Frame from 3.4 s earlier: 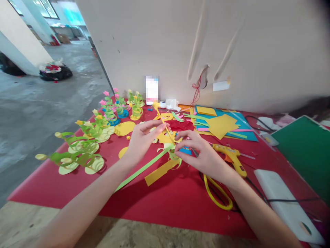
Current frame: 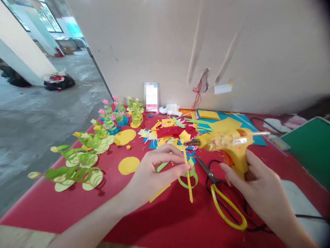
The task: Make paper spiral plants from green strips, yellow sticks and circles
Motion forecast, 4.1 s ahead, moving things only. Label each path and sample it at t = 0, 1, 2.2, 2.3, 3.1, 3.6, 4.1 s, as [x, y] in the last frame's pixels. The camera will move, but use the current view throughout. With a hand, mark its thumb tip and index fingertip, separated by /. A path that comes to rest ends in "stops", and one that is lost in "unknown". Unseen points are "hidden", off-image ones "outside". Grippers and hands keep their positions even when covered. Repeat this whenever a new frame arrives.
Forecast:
yellow stick with paper star: [187, 169] [186, 168] [178, 155] [177, 154] [183, 161] [226, 131] [201, 146]
looped green paper strip: [188, 173] [187, 172] [181, 162] [180, 161] [187, 159] [194, 180] [191, 176]
yellow hot glue gun: [231, 143] [233, 145] [225, 149] [225, 149] [239, 155] stops
left hand: [189, 167]/[194, 172] [188, 165]/[193, 168] [178, 154]/[182, 157] [176, 153]/[180, 156] [184, 161]/[187, 165] [195, 180]/[198, 182] [191, 178]/[198, 182]

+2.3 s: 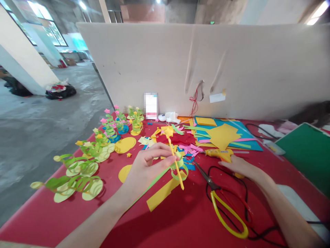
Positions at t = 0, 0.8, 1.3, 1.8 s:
yellow stick with paper star: [176, 161] [182, 167] [219, 139] [198, 153]
looped green paper strip: [179, 167] [185, 165] [192, 185] [189, 181]
yellow hot glue gun: [223, 155] [231, 160] stops
left hand: [175, 159]/[179, 163] [182, 167]/[186, 171] [193, 185]/[196, 187] [189, 183]/[196, 186]
right hand: [218, 160]/[218, 157] [186, 179]/[183, 186] [212, 156]/[208, 158] [193, 172]/[191, 171]

